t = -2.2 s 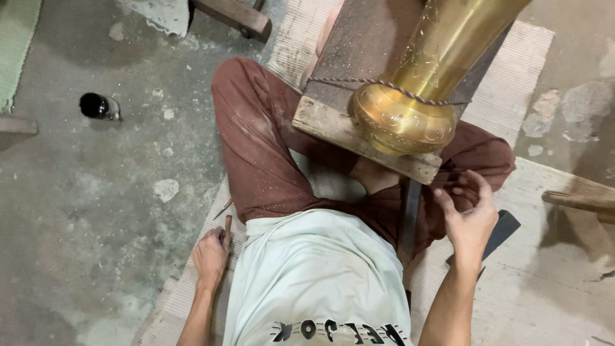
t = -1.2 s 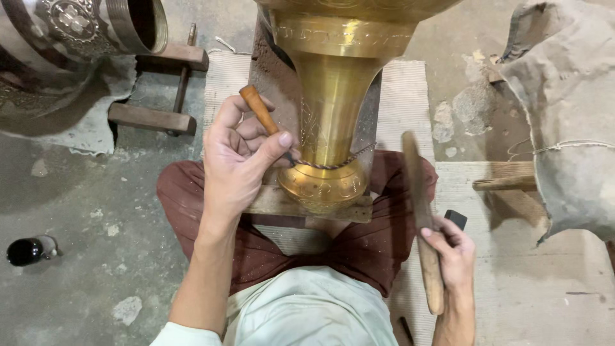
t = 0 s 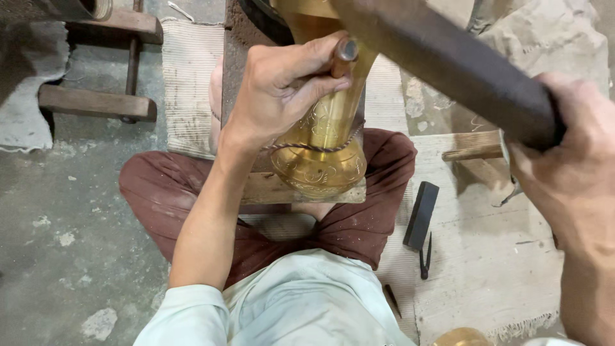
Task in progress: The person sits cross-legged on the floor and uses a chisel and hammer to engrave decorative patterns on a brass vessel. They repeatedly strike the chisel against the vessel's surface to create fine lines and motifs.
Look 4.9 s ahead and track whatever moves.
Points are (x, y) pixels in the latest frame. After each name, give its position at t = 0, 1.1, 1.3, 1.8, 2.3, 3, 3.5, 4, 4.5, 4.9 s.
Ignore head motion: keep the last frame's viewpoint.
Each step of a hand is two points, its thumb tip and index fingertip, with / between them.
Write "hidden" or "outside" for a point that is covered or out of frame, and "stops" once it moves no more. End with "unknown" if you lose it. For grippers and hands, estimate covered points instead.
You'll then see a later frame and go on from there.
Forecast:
chisel with orange wooden handle: (341, 63) (332, 59) (324, 62) (322, 60) (319, 65) (328, 73) (337, 82) (328, 90) (317, 84) (326, 88)
long dark wooden mallet stick: (452, 65) (446, 40) (434, 39) (455, 34) (521, 46) (536, 66) (399, 63) (519, 81) (535, 81) (532, 78)
left hand: (345, 78)/(351, 34) (341, 75)/(334, 41) (335, 77)/(325, 50) (335, 78)/(317, 32) (335, 82)/(316, 44) (342, 88)/(327, 50) (346, 88)/(333, 44) (343, 95)/(333, 67) (334, 87)/(319, 69) (341, 91)/(332, 72)
right hand: (506, 128)/(540, 87) (524, 76)/(532, 31) (540, 71)/(533, 28) (525, 72)/(528, 28) (527, 80)/(543, 49) (507, 91)/(515, 74) (501, 98)/(506, 87) (487, 95)/(491, 86) (487, 91)/(488, 84) (489, 87)/(489, 83)

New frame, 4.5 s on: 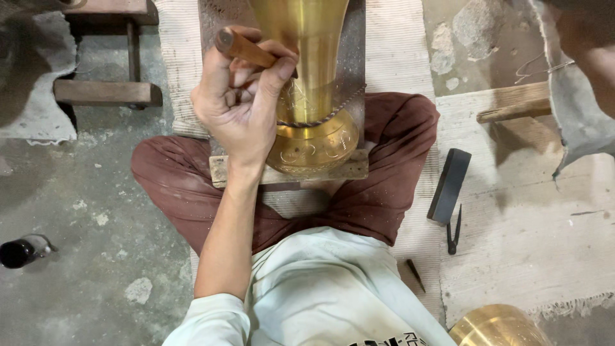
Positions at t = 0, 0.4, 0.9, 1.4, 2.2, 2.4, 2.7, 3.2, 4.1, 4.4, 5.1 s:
chisel with orange wooden handle: (258, 55) (268, 58) (273, 48) (277, 54) (284, 64) (284, 62) (288, 71) (294, 77) (302, 81) (305, 82) hidden
long dark wooden mallet stick: (588, 10) (582, 7) (552, 3) (461, 14) (388, 27) (413, 29) (390, 33) (376, 34) (392, 47) (352, 30) (408, 85)
left hand: (283, 55)/(256, 36) (291, 59)/(271, 37) (298, 61)/(264, 18) (303, 67)/(270, 26) (304, 70)/(286, 42) (303, 68)/(285, 34) (306, 73)/(286, 42) (314, 78)/(286, 41) (317, 77)/(308, 65) (321, 78)/(313, 71) (308, 83)/(297, 66)
right hand: (518, 32)/(522, 23) (521, 26)/(524, 21) (524, 21)/(525, 20) (519, 35)/(516, 47) (533, 54)/(528, 46) (539, 51)/(535, 37) (533, 49)/(532, 21) (533, 56)/(520, 28) (505, 79)/(484, 8) (515, 77)/(517, 17) (522, 106)/(525, 71)

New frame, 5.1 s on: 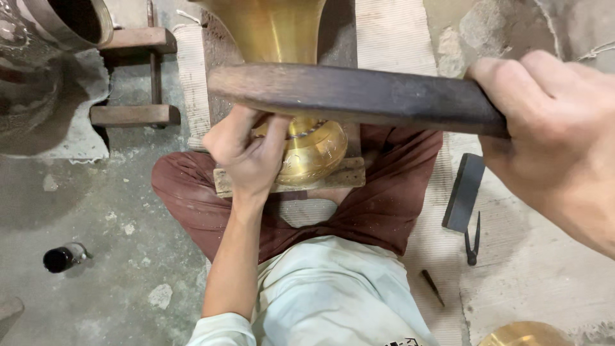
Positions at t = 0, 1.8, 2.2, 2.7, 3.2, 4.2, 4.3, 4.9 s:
chisel with orange wooden handle: hidden (217, 90) (253, 62) (294, 34) (310, 27) (323, 38) (325, 38) (320, 46)
long dark wooden mallet stick: (370, 96) (360, 224) (369, 210) (470, 93) (521, 16) (508, 29) (421, 39) (454, 40)
left hand: (280, 100)/(266, 86) (234, 88)/(208, 77) (270, 67)/(251, 36) (309, 49)/outside (316, 50)/outside (321, 65)/(322, 11) (321, 65)/(321, 13) (316, 71)/(321, 14)

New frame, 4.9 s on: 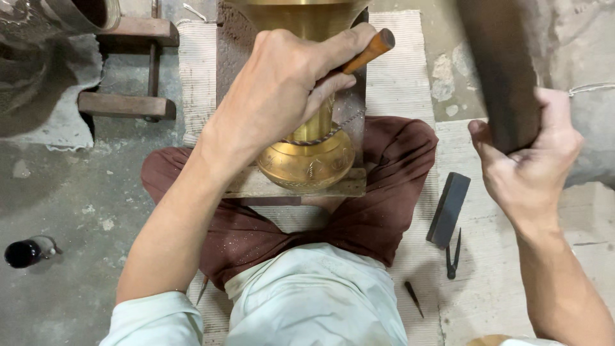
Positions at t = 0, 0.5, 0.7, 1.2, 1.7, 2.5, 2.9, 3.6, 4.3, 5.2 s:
chisel with orange wooden handle: (361, 58) (354, 65) (354, 65) (352, 69) (337, 79) (343, 79) (342, 79) (339, 86) (332, 95) (324, 106)
long dark wooden mallet stick: (500, 67) (459, 69) (430, 68) (430, 77) (511, 90) (502, 80) (416, 75) (442, 81) (445, 90) (442, 133)
left hand: (352, 81)/(370, 29) (346, 84)/(362, 36) (344, 87)/(355, 44) (344, 90)/(357, 44) (329, 102)/(340, 54) (331, 100)/(342, 56) (334, 100)/(343, 56) (331, 103)/(345, 60) (322, 114)/(338, 71) (315, 125)/(327, 89)
right hand: (477, 123)/(510, 106) (475, 124)/(505, 109) (476, 129)/(500, 114) (472, 133)/(498, 115) (469, 130)/(500, 127) (472, 130)/(486, 128) (465, 126)/(474, 120) (449, 136)/(467, 127) (445, 135)/(453, 142) (437, 152)/(456, 149)

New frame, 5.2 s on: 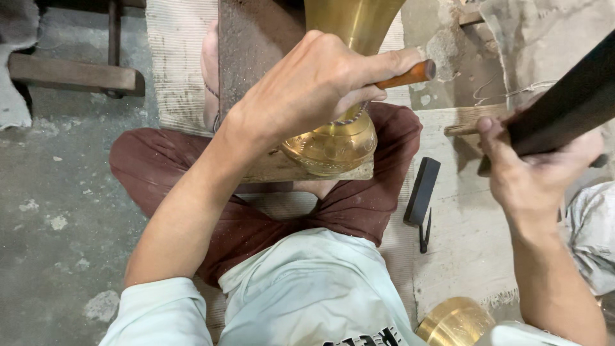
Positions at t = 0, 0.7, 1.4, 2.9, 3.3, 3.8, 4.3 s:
chisel with orange wooden handle: (400, 78) (391, 84) (388, 91) (419, 11) (423, 6) (430, 10) (439, 17)
long dark wooden mallet stick: (572, 101) (452, 66) (567, 94) (565, 62) (573, 47) (492, 12) (477, 25)
left hand: (378, 98)/(414, 59) (376, 102)/(409, 63) (371, 108)/(400, 71) (418, 30)/outside (421, 27)/outside (423, 32)/outside (426, 42)/outside
right hand: (485, 129)/(504, 126) (479, 136)/(499, 138) (479, 137)/(502, 138) (467, 121)/(503, 107) (513, 86)/(560, 61) (546, 75)/(574, 33) (525, 88)/(547, 61)

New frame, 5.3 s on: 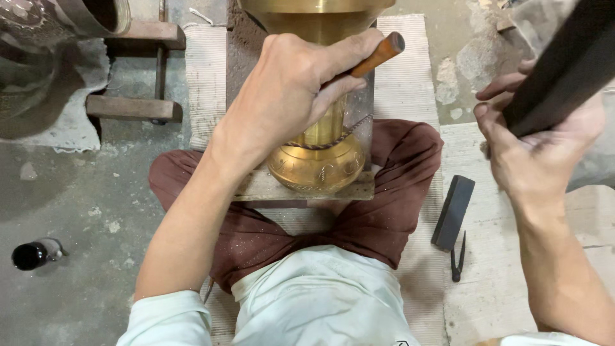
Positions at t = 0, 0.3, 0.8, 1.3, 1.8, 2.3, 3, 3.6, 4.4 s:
chisel with orange wooden handle: (370, 61) (371, 64) (366, 68) (362, 72) (355, 78) (350, 84) (341, 92) (336, 94) (309, 107)
long dark wooden mallet stick: (569, 67) (564, 72) (556, 65) (485, 66) (447, 67) (436, 68) (473, 78) (484, 79) (500, 84)
left hand: (360, 84)/(374, 40) (359, 89)/(374, 43) (354, 92)/(366, 46) (353, 94)/(366, 48) (347, 99)/(357, 55) (344, 103)/(350, 64) (334, 111)/(342, 72) (329, 114)/(333, 81) (315, 125)/(314, 88)
right hand: (485, 109)/(507, 76) (496, 115)/(505, 85) (495, 117)/(493, 109) (484, 127)/(502, 99) (487, 128)/(487, 109) (481, 129)/(482, 105) (475, 137)/(475, 103) (463, 137)/(466, 105) (462, 135)/(471, 111)

